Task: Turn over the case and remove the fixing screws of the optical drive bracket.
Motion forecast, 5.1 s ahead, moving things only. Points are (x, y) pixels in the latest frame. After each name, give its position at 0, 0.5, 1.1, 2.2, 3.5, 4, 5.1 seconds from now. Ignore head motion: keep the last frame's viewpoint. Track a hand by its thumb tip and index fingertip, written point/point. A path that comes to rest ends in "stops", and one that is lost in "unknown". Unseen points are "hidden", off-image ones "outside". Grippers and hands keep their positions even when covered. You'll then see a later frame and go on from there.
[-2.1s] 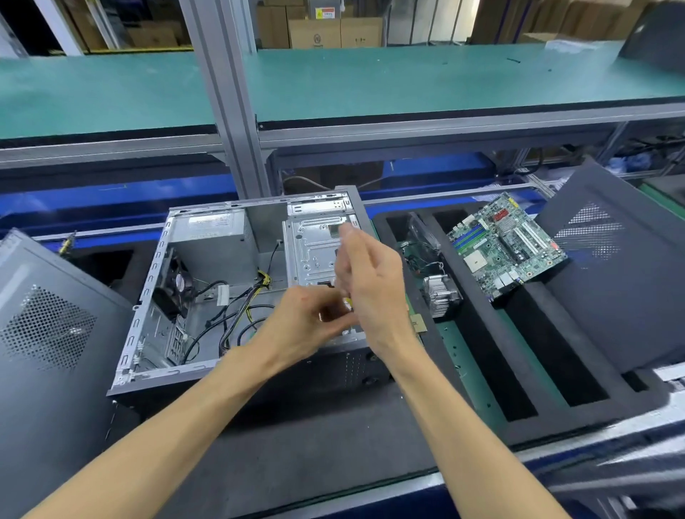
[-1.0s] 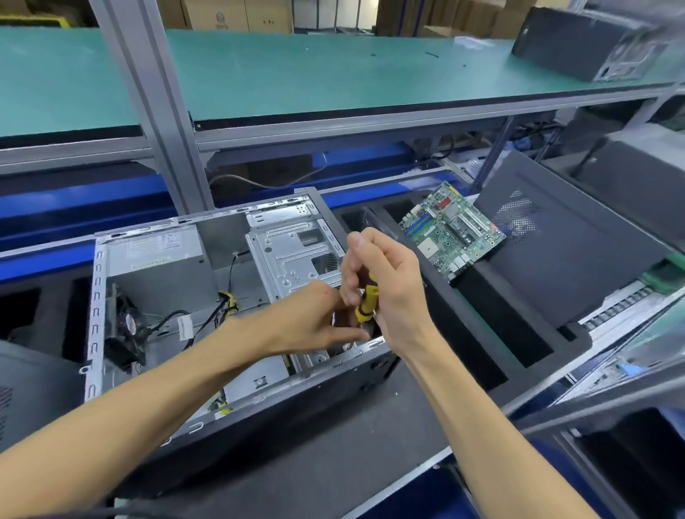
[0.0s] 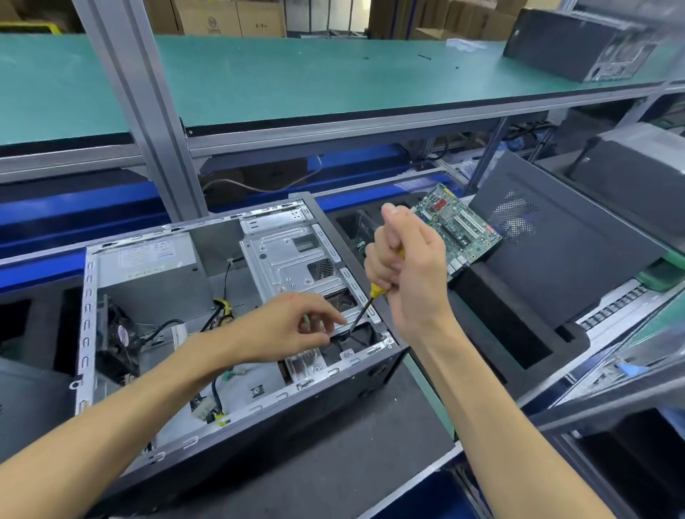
yellow and black screwdriver: (378, 287) (387, 300) (393, 294) (391, 284) (394, 282) (498, 290) (439, 267)
left hand: (333, 336)/(347, 324) (349, 353)/(348, 350) (351, 354)/(357, 353) (359, 343)/(346, 346) (300, 286)/(304, 286) (325, 260)/(328, 255) (370, 272)/(377, 275)
right hand: (381, 214)/(402, 250) (392, 230)/(415, 266) (405, 222)/(422, 258) (404, 216)/(422, 251) (407, 215)/(426, 251) (536, 228)/(549, 265) (468, 199)/(476, 236)

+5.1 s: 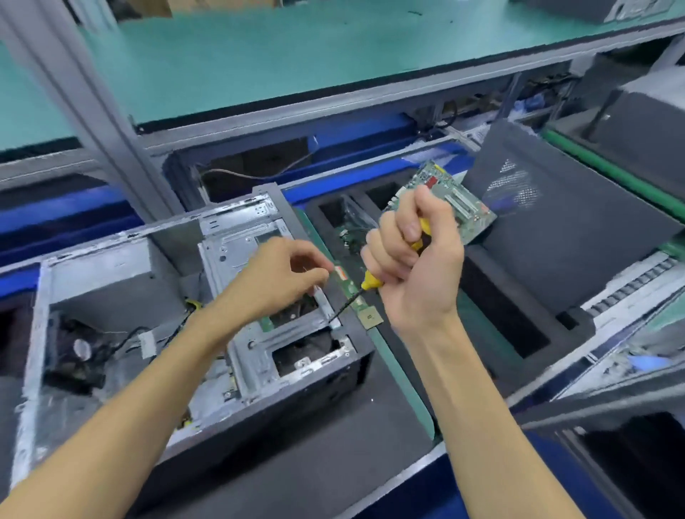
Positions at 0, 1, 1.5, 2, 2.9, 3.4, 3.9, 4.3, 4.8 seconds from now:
yellow and black screwdriver: (374, 278) (231, 348) (238, 363) (225, 367) (229, 334) (224, 330) (226, 332) (205, 340) (236, 345)
left hand: (324, 275)/(331, 278) (252, 370)/(242, 358) (265, 372)/(264, 372) (268, 365)/(259, 375) (271, 367)/(256, 374) (271, 362)/(255, 378) (278, 366)/(267, 369) (269, 368)/(257, 379) (282, 374)/(270, 350)
right hand: (408, 194)/(413, 241) (192, 302)/(236, 350) (199, 294)/(200, 339) (186, 296)/(209, 338) (196, 315)/(198, 297) (186, 328)/(218, 323) (192, 328)/(217, 316) (181, 346)/(201, 311) (179, 350)/(206, 344)

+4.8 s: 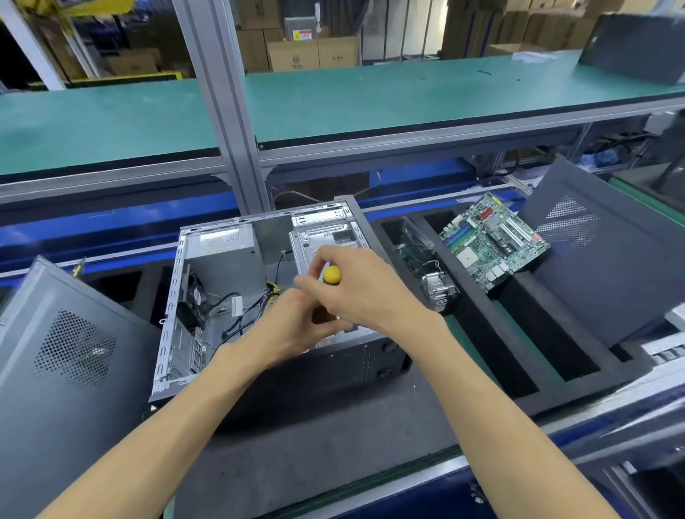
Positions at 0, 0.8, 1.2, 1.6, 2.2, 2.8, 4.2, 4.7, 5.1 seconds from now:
yellow and black screwdriver: (332, 282) (328, 282) (356, 263) (373, 269) (390, 269) (385, 273) (342, 275) (349, 289) (348, 280)
left hand: (355, 322)/(346, 305) (350, 326)/(349, 312) (316, 318)/(328, 314) (338, 332)/(338, 333) (339, 330)/(336, 331) (338, 330)/(344, 333) (342, 323)/(339, 321) (350, 325)/(339, 317) (335, 314)/(343, 295)
right hand: (296, 277)/(312, 279) (307, 281)/(330, 296) (347, 241)/(352, 265) (370, 245)/(366, 270) (388, 245)/(381, 270) (382, 249)/(377, 272) (320, 270)/(328, 275) (313, 279)/(325, 288) (321, 273)/(331, 297)

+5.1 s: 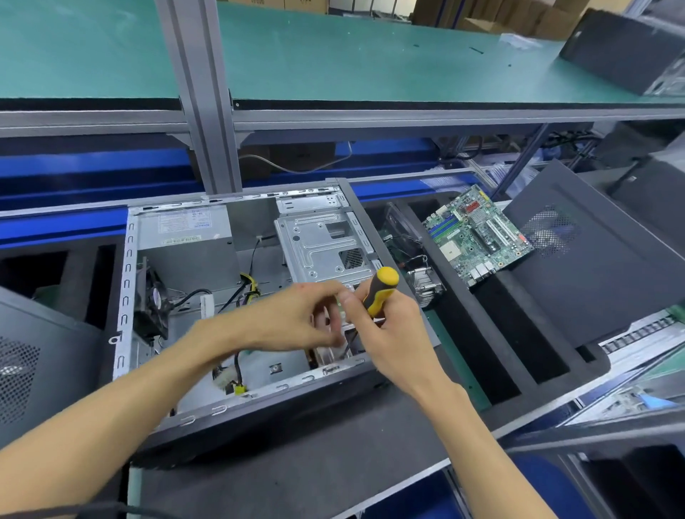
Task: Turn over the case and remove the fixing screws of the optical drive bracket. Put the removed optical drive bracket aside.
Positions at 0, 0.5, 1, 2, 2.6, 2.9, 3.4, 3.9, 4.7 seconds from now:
yellow and black screwdriver: (374, 302) (386, 294) (531, 263) (440, 230) (382, 258) (454, 241) (598, 311) (585, 322) (351, 252)
drive with green circuit board: (340, 299) (340, 299) (340, 299) (340, 299) (270, 345) (249, 239) (525, 290) (520, 337) (515, 330)
left hand: (348, 336)/(358, 314) (333, 333)/(350, 326) (407, 277)/(416, 282) (279, 237)/(280, 234) (272, 325)/(275, 334) (235, 214)/(181, 208) (509, 273)/(491, 273) (520, 327)/(492, 317) (161, 259)/(129, 250)
right hand: (341, 292)/(350, 320) (359, 276)/(370, 307) (520, 230)/(518, 266) (423, 216)/(413, 227) (373, 242)/(367, 265) (442, 214)/(436, 250) (585, 302)/(576, 321) (572, 313)/(559, 325) (341, 269)/(371, 257)

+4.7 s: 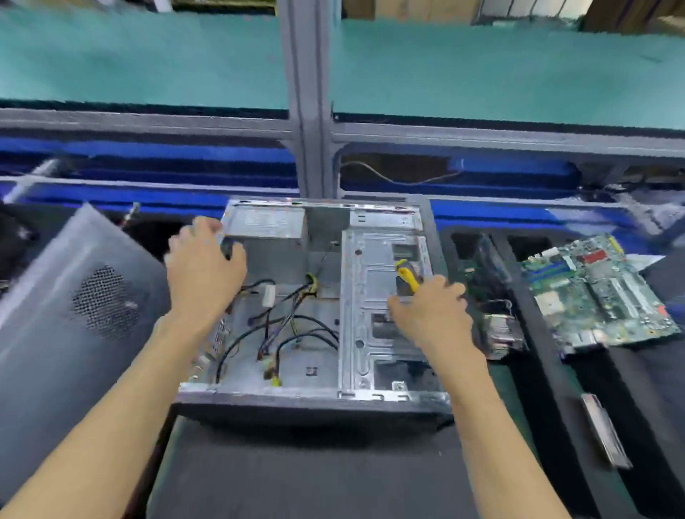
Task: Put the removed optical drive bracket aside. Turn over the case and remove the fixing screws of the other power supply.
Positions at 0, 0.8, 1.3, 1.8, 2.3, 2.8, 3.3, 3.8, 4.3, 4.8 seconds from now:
yellow and black screwdriver: (409, 278) (442, 250) (457, 275) (435, 290) (255, 420) (214, 420) (223, 412) stops
open metal computer case: (316, 308) (325, 311) (337, 294) (328, 291) (337, 293) stops
left hand: (233, 247)/(213, 235) (228, 297)/(185, 297) (198, 274)/(195, 259) (211, 306)/(214, 302) (240, 426)/(248, 393) (212, 435)/(228, 432) (220, 427)/(236, 426) (221, 430)/(236, 424) (221, 427)/(233, 424) (225, 426)/(230, 434)
right hand: (392, 294)/(432, 288) (425, 237)/(433, 267) (435, 260)/(416, 257) (411, 273)/(394, 288) (246, 451)/(236, 438) (235, 360)/(216, 366) (240, 358)/(220, 368) (242, 361)/(220, 371) (240, 359)/(218, 370) (240, 357)/(222, 365)

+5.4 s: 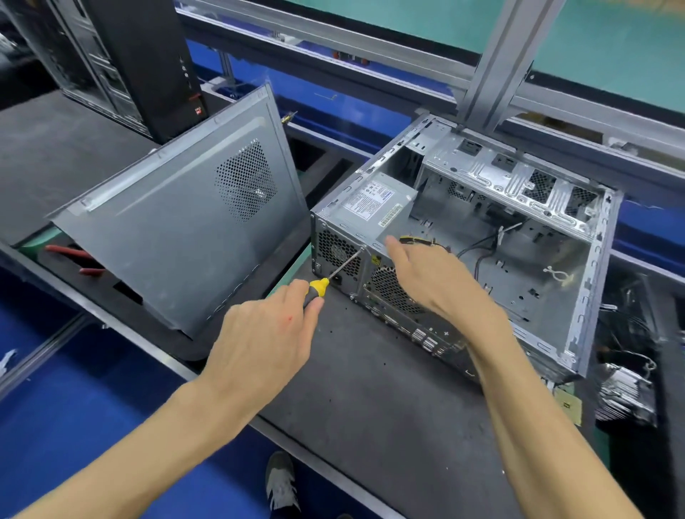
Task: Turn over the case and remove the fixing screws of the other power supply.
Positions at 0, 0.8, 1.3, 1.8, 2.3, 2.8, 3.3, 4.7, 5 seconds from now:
yellow and black screwdriver: (318, 289) (326, 296) (319, 292) (317, 300) (317, 302) (307, 328) (295, 326) (288, 336) (284, 335)
left hand: (311, 301)/(296, 312) (341, 296)/(316, 316) (328, 298)/(334, 320) (328, 293)/(327, 321) (303, 295)/(322, 322) (309, 330)/(310, 356) (297, 328)/(295, 355) (290, 340)/(289, 367) (285, 339)/(285, 366)
right hand: (387, 237)/(404, 279) (413, 263)/(400, 279) (338, 258)/(322, 264) (346, 258)/(345, 263) (345, 264)/(334, 257) (354, 256)/(345, 248) (354, 249)/(341, 244) (354, 246)/(345, 245) (351, 246)/(348, 249)

